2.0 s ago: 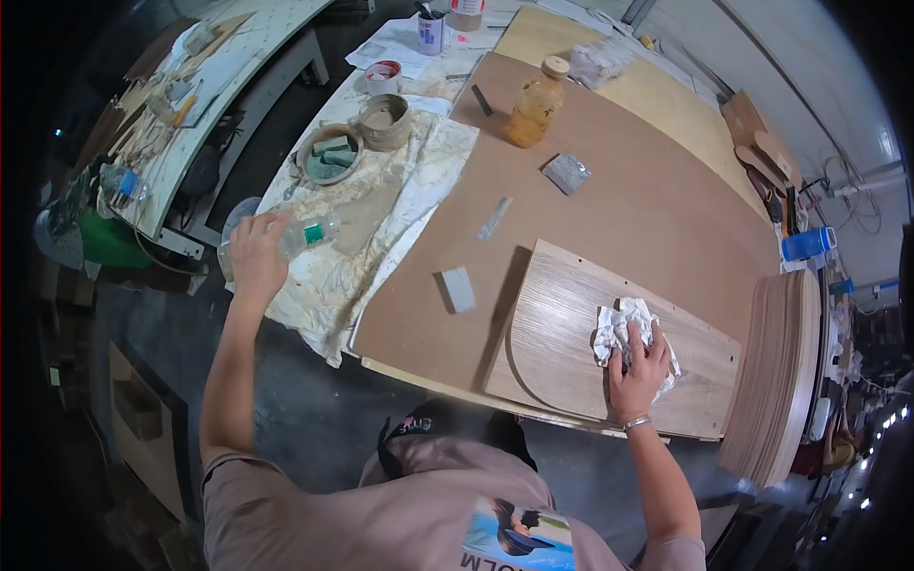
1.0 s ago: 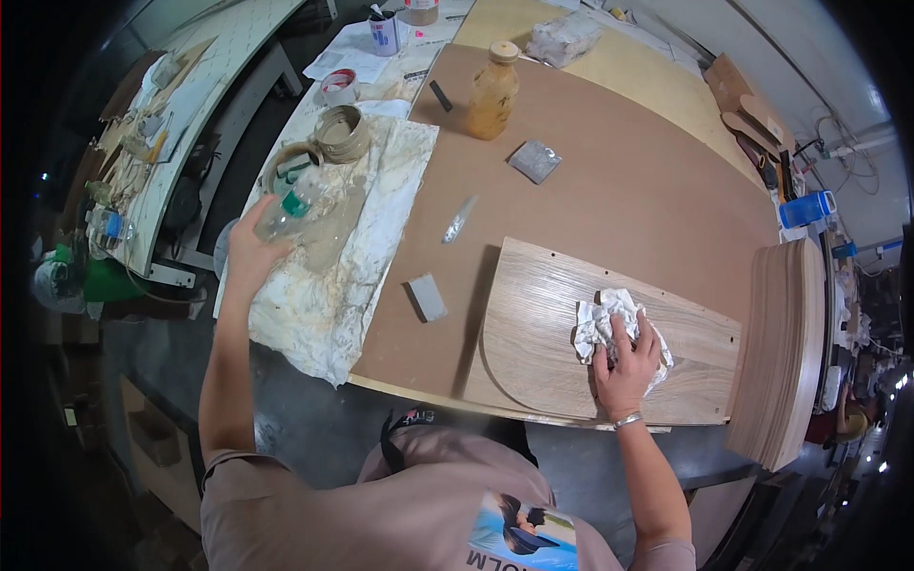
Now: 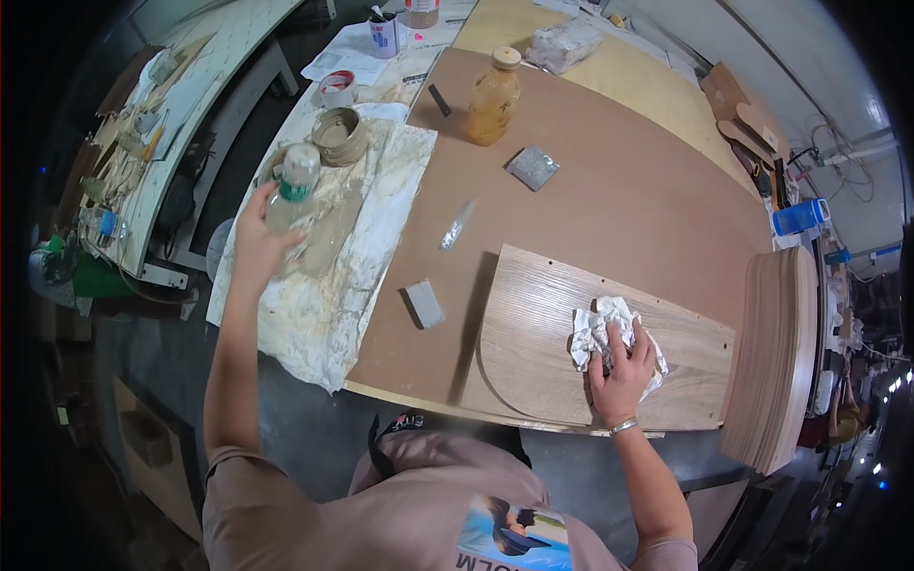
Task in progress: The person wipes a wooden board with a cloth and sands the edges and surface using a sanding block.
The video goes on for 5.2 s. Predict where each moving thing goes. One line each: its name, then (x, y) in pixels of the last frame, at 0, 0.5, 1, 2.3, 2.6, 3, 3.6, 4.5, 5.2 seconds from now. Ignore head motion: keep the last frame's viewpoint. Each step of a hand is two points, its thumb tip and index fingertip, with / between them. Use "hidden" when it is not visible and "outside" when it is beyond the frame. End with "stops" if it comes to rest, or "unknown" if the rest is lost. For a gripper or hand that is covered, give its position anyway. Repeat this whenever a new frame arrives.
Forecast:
clear plastic bottle with green label: (290, 193) (410, 97) stops
gray sanding block: (424, 304) (424, 304) (424, 304) (438, 297) (474, 231) (469, 305) (475, 235) (471, 335) (669, 342)
crumpled white cloth: (610, 338) (609, 339) (611, 339) (605, 347) (607, 346) (610, 347) (605, 345) (604, 351) (592, 358)
left hand: (301, 236)/(287, 185) (426, 111)/(403, 79) (412, 214)/(412, 196) (442, 310)/(432, 283) (477, 236)/(469, 217) (468, 313)/(472, 290) (469, 248)/(468, 220) (473, 352)/(468, 325) (583, 384)/(613, 344)

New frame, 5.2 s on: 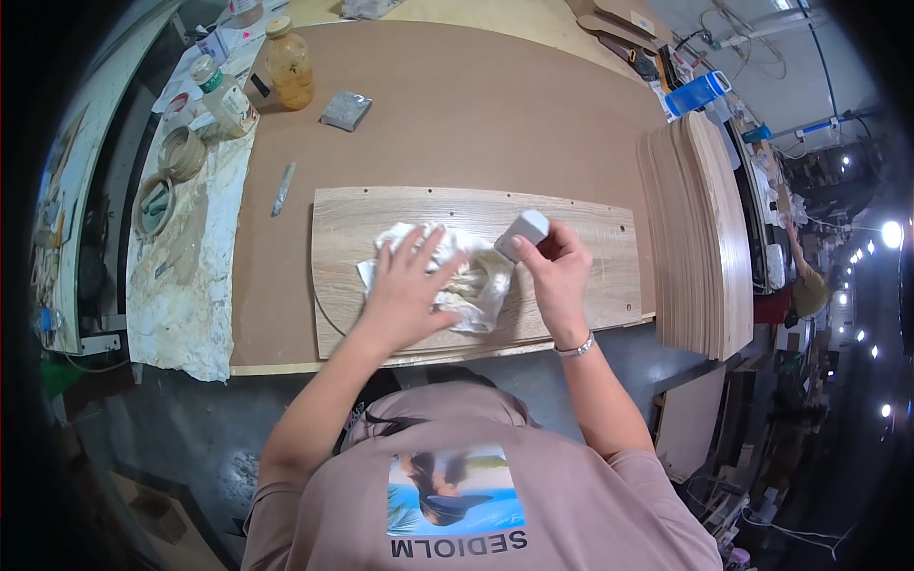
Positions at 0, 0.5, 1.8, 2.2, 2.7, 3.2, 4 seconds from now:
gray sanding block: (523, 234) (342, 160) (494, 172) (647, 202) (653, 228) (637, 238) (635, 229)
crumpled white cloth: (443, 274) (334, 363) (358, 300) (493, 254) (539, 225) (599, 200) (321, 160)
left hand: (445, 305)/(458, 253) (315, 377)/(303, 346) (330, 316)/(327, 275) (465, 268)/(471, 231) (525, 244)/(543, 203) (585, 200)/(608, 186) (315, 172)/(312, 145)
right hand: (508, 243)/(520, 230) (337, 177)/(354, 177) (485, 184)/(501, 181) (634, 201)/(640, 204) (654, 227)/(652, 230) (636, 237)/(637, 238) (635, 233)/(635, 241)

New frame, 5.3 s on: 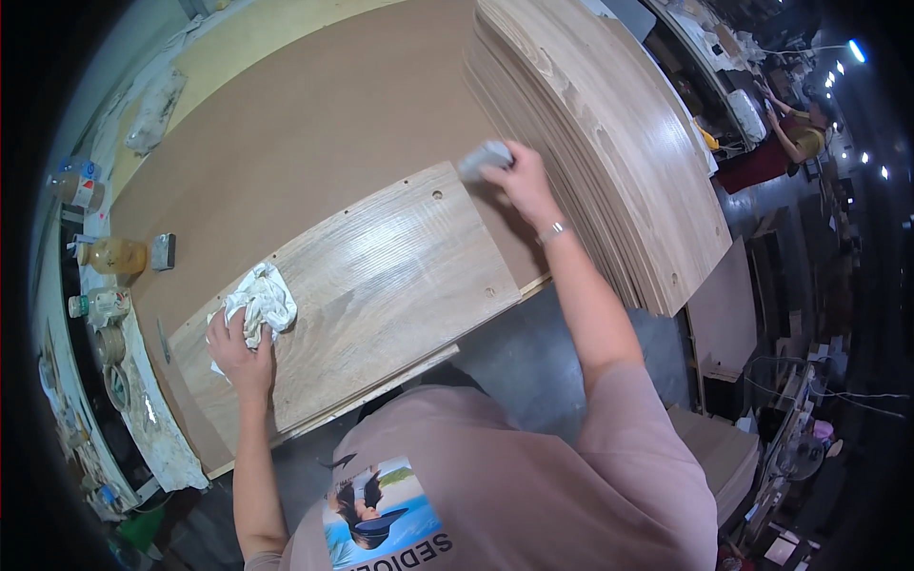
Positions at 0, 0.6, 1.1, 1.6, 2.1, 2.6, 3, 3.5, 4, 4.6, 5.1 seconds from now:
gray sanding block: (487, 158) (504, 207) (542, 301) (543, 283) (551, 292) (549, 297) (497, 330) (332, 429) (247, 458) (186, 424) (154, 356)
crumpled white cloth: (258, 304) (255, 304) (257, 298) (247, 274) (250, 277) (251, 277) (250, 272) (260, 278) (267, 337) (252, 328) (255, 321)
left hand: (263, 328)/(242, 309) (260, 329)/(239, 310) (255, 320)/(234, 298) (246, 292)/(230, 265) (248, 294)/(231, 270) (248, 294)/(230, 270) (245, 290)/(232, 262) (262, 291)/(246, 261) (271, 342)/(257, 304) (198, 422)/(189, 408) (170, 343)/(162, 333)
right hand: (479, 172)/(480, 154) (496, 219)/(497, 199) (535, 310)/(536, 290) (536, 283)/(543, 266) (538, 293)/(549, 281) (536, 298)/(551, 288) (486, 327)/(500, 317) (329, 423)/(337, 417) (262, 451)/(259, 439) (262, 354)/(239, 322) (269, 344)/(248, 314)

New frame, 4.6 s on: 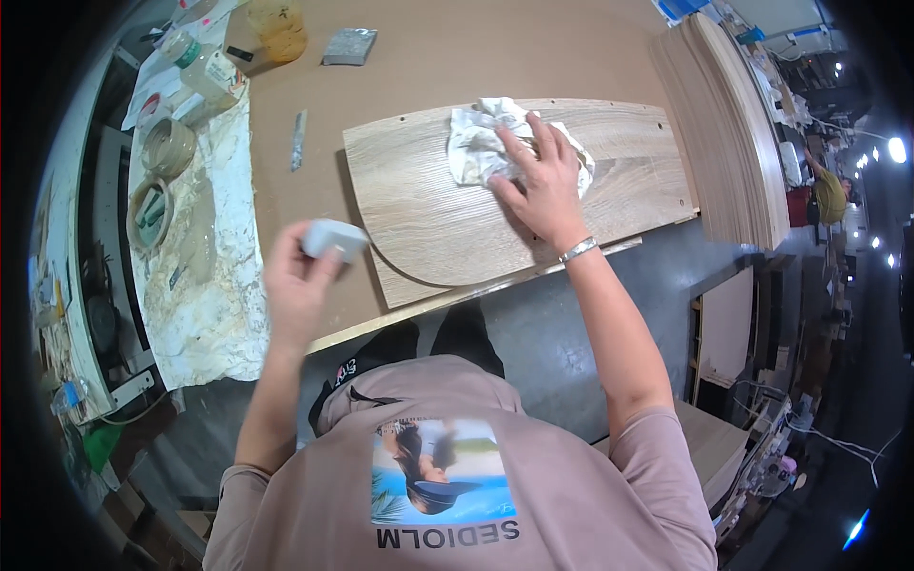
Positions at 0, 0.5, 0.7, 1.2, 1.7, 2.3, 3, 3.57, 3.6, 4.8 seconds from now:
gray sanding block: (334, 240) (322, 128) (353, 230) (442, 291) (425, 293) (225, 348) stops
crumpled white cloth: (511, 146) (501, 144) (505, 143) (499, 146) (492, 148) (429, 171) (412, 305) (373, 257) (357, 250) (404, 253)
left hand: (336, 252)/(325, 229) (325, 137)/(317, 122) (351, 233)/(341, 210) (446, 294)/(426, 284) (432, 297)/(412, 294) (430, 255)/(383, 194) (389, 307)/(391, 280) (386, 267)/(387, 243) (375, 256)/(376, 232) (438, 272)/(419, 219)
right hand: (494, 180)/(500, 132) (498, 176)/(498, 134) (500, 176)/(500, 134) (494, 173)/(494, 132) (489, 173)/(490, 133) (470, 192)/(454, 153) (475, 194)/(480, 144) stops

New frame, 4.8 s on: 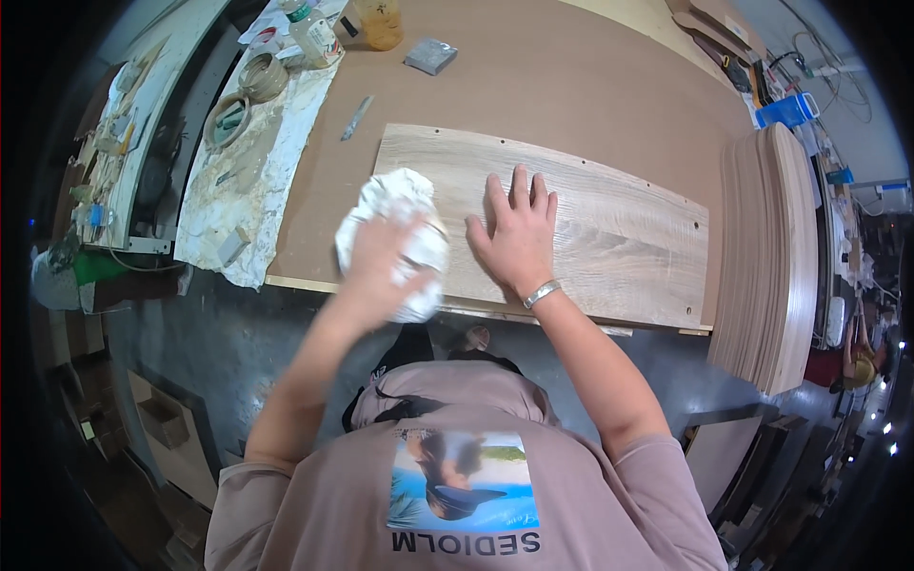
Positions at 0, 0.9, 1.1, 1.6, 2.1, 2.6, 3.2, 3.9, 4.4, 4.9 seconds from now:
crumpled white cloth: (393, 240) (421, 258) (353, 298) (478, 255) (709, 321) (613, 181) (549, 212) (531, 272) (483, 250) (237, 270)
wooden board with a rounded corner: (543, 228) (543, 228) (543, 228) (543, 228) (543, 228) (543, 228) (543, 228) (543, 228) (543, 242) (554, 208)
left hand: (415, 270)/(416, 218) (427, 284)/(458, 271) (349, 318)/(377, 305) (439, 206)/(448, 168) (445, 208)/(459, 176) (444, 207)/(458, 176) (430, 191)/(435, 162) (519, 272)/(548, 229) (462, 223)/(475, 185) (196, 255)/(188, 231)
right hand: (476, 220)/(497, 178) (493, 219)/(498, 181) (499, 217)/(505, 178) (472, 286)/(474, 251) (705, 335)/(720, 318) (601, 204)/(611, 172) (553, 260)/(596, 199) (564, 304)/(573, 271) (560, 323)/(576, 278) (649, 245)/(649, 224)

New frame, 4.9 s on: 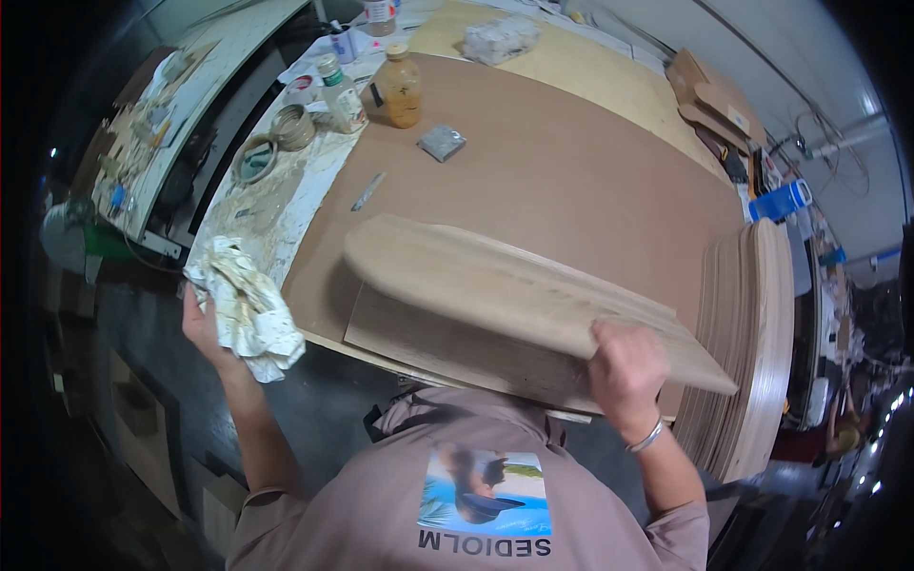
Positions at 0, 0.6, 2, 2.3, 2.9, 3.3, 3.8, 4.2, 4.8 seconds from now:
crumpled white cloth: (246, 305) (326, 369) (365, 416) (419, 402) (519, 375) (532, 393) (522, 402) (476, 339) (483, 305)
wooden board with a rounded corner: (531, 300) (532, 263) (487, 346) (557, 334) (762, 349) (745, 344) (748, 341) (763, 348) (763, 348)
left hand: (212, 282)/(208, 258) (298, 330)/(301, 315) (342, 369)/(361, 371) (426, 322)/(459, 314) (520, 320)/(550, 335) (537, 344)/(563, 361) (523, 350)/(550, 369) (468, 292)/(477, 286) (257, 284)/(252, 271)
right hand: (601, 346)/(601, 330) (603, 253)/(632, 262) (588, 316)/(598, 320) (680, 322)/(668, 334) (813, 374)/(807, 389) (783, 363)/(780, 373) (781, 357)/(785, 361) (691, 283)/(703, 261) (471, 318)/(482, 289)

